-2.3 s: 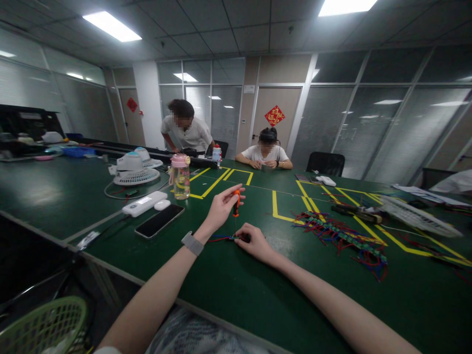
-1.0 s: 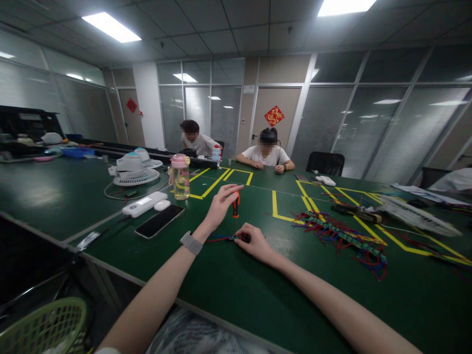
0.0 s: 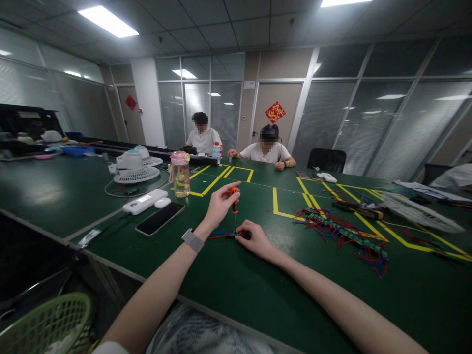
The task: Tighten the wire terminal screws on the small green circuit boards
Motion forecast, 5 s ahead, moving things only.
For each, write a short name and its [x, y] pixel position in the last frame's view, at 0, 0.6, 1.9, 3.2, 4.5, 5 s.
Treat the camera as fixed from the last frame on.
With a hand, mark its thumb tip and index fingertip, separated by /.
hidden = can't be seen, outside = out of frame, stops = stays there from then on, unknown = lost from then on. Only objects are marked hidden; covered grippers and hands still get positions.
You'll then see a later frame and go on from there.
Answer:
left hand: [239, 194]/[239, 182] [237, 192]/[243, 182] [239, 193]/[243, 184] [240, 194]/[243, 186] [239, 193]/[242, 184] [232, 189]/[229, 182]

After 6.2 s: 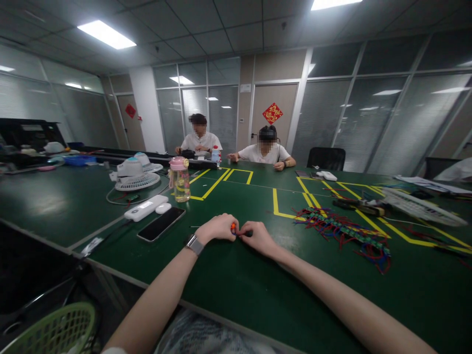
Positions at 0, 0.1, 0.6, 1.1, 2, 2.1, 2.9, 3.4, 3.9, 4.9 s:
orange and black screwdriver: [233, 227] [232, 226] [230, 221] [219, 203] [222, 204] stops
small green circuit board with red and blue wires: [237, 233] [237, 233] [237, 226] [232, 234] hidden hidden [445, 308] [425, 279] [391, 253] [389, 253]
left hand: [233, 238]/[238, 235] [232, 238]/[237, 235] [238, 237]/[238, 226] [233, 205]/[231, 202] [235, 206]/[234, 204] [235, 207]/[234, 204] [236, 208]/[235, 205] stops
right hand: [243, 236]/[236, 238] [243, 236]/[236, 238] [245, 227]/[241, 228] [239, 234]/[235, 235] unknown

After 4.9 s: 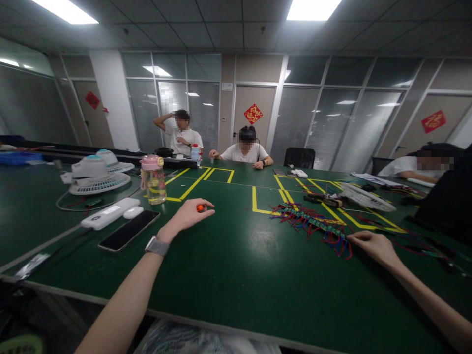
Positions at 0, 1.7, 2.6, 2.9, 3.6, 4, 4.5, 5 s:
small green circuit board with red and black wires: hidden [284, 207] [275, 204] [265, 202] [248, 198] [250, 200] stops
left hand: [214, 211]/[213, 208] [212, 211]/[212, 208] [213, 211]/[212, 209] [212, 211]/[212, 209] [203, 203]/[209, 188] stops
right hand: [348, 236]/[350, 241] [291, 209]/[283, 201] [281, 204]/[275, 198] [269, 201]/[263, 195] [250, 203]/[245, 196] [251, 205]/[248, 196] [255, 203]/[252, 194] [257, 202]/[253, 194]

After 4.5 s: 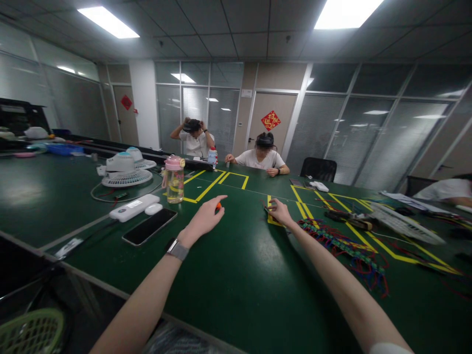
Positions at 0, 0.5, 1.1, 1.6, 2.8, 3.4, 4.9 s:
orange and black screwdriver: [218, 207] [218, 208] [219, 206] [222, 205] [236, 214] [241, 218] [234, 218]
small green circuit board with red and black wires: [268, 210] [267, 210] [265, 209] [233, 247] [228, 252] stops
left hand: [223, 207]/[227, 195] [224, 208]/[228, 195] [223, 207]/[227, 195] [225, 191]/[226, 187] [243, 209]/[245, 207] [246, 212]/[254, 210] [244, 212]/[247, 205]
right hand: [271, 213]/[268, 203] [273, 213]/[269, 203] [266, 208]/[267, 205] [241, 249]/[233, 239] [237, 259]/[226, 249] [232, 258]/[228, 255] [233, 259]/[230, 255]

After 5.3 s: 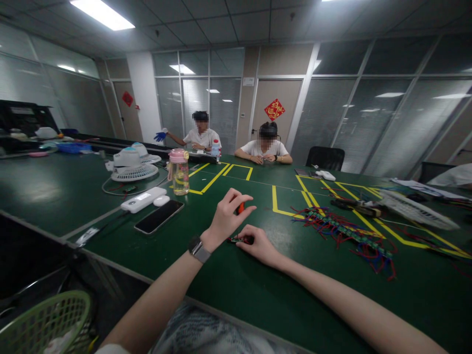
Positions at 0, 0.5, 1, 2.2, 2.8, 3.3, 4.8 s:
left hand: [252, 207]/[255, 198] [249, 201]/[254, 194] [249, 202]/[253, 191] [249, 206]/[255, 194] [247, 200]/[255, 193] stops

